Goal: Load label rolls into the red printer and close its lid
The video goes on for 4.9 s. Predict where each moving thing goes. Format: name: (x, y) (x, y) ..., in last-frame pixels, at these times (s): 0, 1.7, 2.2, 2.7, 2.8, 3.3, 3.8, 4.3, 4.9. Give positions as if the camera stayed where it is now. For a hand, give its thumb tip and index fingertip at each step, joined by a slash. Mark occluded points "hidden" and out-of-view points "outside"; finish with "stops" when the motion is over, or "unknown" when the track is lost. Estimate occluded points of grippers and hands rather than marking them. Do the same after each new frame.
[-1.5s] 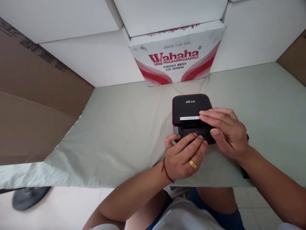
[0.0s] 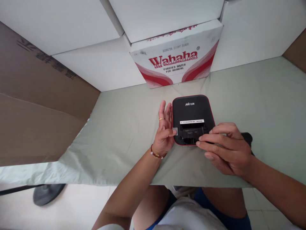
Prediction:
black label roll with white core: (247, 141) (247, 141) (241, 145) (220, 134) (197, 117) (190, 115) (190, 120) stops
left hand: (177, 129)/(164, 101) (177, 127)/(173, 103) (177, 127)/(173, 103) (176, 126)/(174, 105) (174, 126)/(171, 107) (196, 145)/(202, 135) (199, 147)/(208, 139) (199, 145)/(207, 141) (200, 148)/(207, 142)

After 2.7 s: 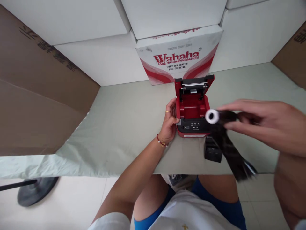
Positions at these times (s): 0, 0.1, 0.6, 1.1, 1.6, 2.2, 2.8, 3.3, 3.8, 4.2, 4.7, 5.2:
black label roll with white core: (221, 119) (200, 108) (192, 109) (192, 112) (192, 112) (192, 112) (192, 112) (192, 112) (189, 112) (190, 110) (190, 108) (190, 104)
left hand: (180, 118)/(177, 99) (178, 117)/(175, 101) (197, 135)/(203, 125) (199, 137)/(208, 129) (200, 135)/(207, 131) (201, 136)/(207, 131) (178, 120)/(167, 96) (180, 118)/(170, 98) (179, 120)/(176, 99) (179, 119)/(176, 99) stops
right hand: (215, 120)/(208, 110) (204, 112)/(199, 104) (195, 106)/(191, 103) (213, 73)/(203, 68) (210, 113)/(198, 110) (208, 115)/(198, 115) (208, 133)/(202, 133) (209, 131)/(204, 137) (188, 108)/(188, 111) (193, 110)/(190, 104) (194, 108)/(191, 103) (192, 102)/(192, 98)

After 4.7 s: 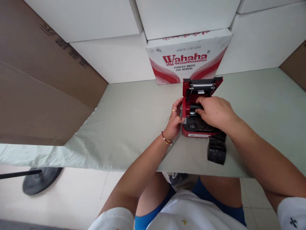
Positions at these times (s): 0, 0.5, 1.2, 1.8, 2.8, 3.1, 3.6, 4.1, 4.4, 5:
black label roll with white core: (218, 141) (218, 141) (218, 141) (239, 134) (196, 111) stops
black label roll with white core: (196, 109) (195, 104) (251, 132) (252, 134) stops
left hand: (184, 118)/(182, 99) (184, 117)/(182, 99) (184, 119)/(182, 99) (184, 119)/(183, 99) (200, 134)/(207, 128) (201, 135)/(210, 128) (203, 135)/(208, 129) (199, 133)/(207, 126) (200, 132)/(208, 127) (183, 119)/(178, 97)
right hand: (199, 109)/(196, 104) (198, 103)/(197, 100) (251, 127)/(245, 123) (240, 133)/(232, 126) (198, 105)/(195, 103) (226, 79)/(220, 72) (218, 114)/(204, 111) (216, 116)/(204, 115) (215, 123)/(204, 118) (210, 131)/(203, 128)

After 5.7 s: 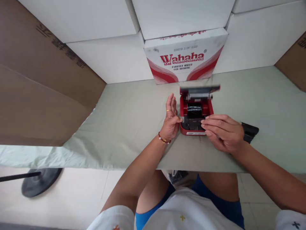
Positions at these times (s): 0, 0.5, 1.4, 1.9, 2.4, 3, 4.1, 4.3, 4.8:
black label roll with white core: (194, 112) (194, 109) (236, 111) (218, 139) stops
black label roll with white core: (249, 132) (249, 132) (249, 132) (246, 131) (235, 114) (194, 106) hidden hidden hidden
left hand: (184, 118)/(172, 94) (182, 119)/(178, 97) (182, 117)/(180, 98) (182, 116)/(180, 98) (183, 116)/(180, 98) (197, 130)/(201, 122) (202, 132)/(206, 126) (202, 132)/(206, 127) (198, 132)/(207, 122)
right hand: (205, 131)/(200, 129) (199, 106)/(198, 107) (231, 112)/(228, 110) (243, 127)/(245, 124) (226, 119)/(219, 109) (196, 105)/(191, 99) (211, 114)/(203, 112) (209, 114)/(201, 112) (207, 128)/(199, 124)

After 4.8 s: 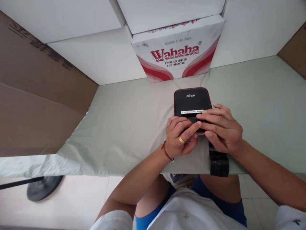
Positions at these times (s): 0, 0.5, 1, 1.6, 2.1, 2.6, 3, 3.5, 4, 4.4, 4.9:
black label roll with white core: (219, 157) (219, 157) (219, 157) (219, 157) (219, 157) (219, 157) (219, 157) (228, 135) (192, 129) (189, 136) (197, 108)
black label roll with white core: hidden hidden hidden (192, 111) (189, 107) (206, 101) (241, 125) (243, 131) stops
left hand: (195, 134)/(204, 124) (174, 117)/(169, 97) (177, 116)/(166, 93) (177, 117)/(173, 97) (178, 118)/(174, 97) (177, 118)/(175, 97) (176, 114)/(175, 98) (174, 111)/(172, 99) (166, 123)/(169, 104) (188, 148)/(193, 116) (188, 139)/(198, 130)
right hand: (205, 129)/(196, 125) (204, 131)/(197, 133) (206, 132)/(199, 133) (201, 112)/(201, 122) (189, 106)/(189, 104) (211, 107)/(203, 96) (244, 122)/(236, 116) (226, 140)/(219, 131) (194, 132)/(188, 123) (192, 138)/(183, 130) (201, 106)/(195, 100)

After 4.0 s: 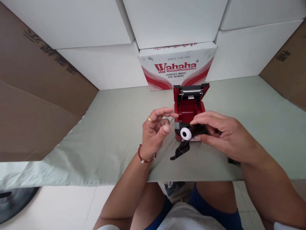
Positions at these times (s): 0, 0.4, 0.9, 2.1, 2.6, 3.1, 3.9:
red printer with black hinged lid: (190, 112) (190, 112) (190, 112) (190, 112) (190, 116) (192, 119) (192, 119)
black label roll with white core: (192, 133) (190, 139) (196, 115) (188, 114) hidden hidden hidden
left hand: (170, 126)/(172, 111) (191, 148)/(193, 121) (188, 143)/(197, 134) (195, 140)/(199, 135) (194, 142)/(201, 136) (180, 126)/(175, 95) (178, 124)/(171, 98)
right hand: (194, 136)/(188, 128) (193, 142)/(185, 134) (198, 113)/(193, 108) (212, 84)/(210, 73) (203, 122)/(194, 117) (205, 125)/(195, 118) (203, 141)/(194, 131)

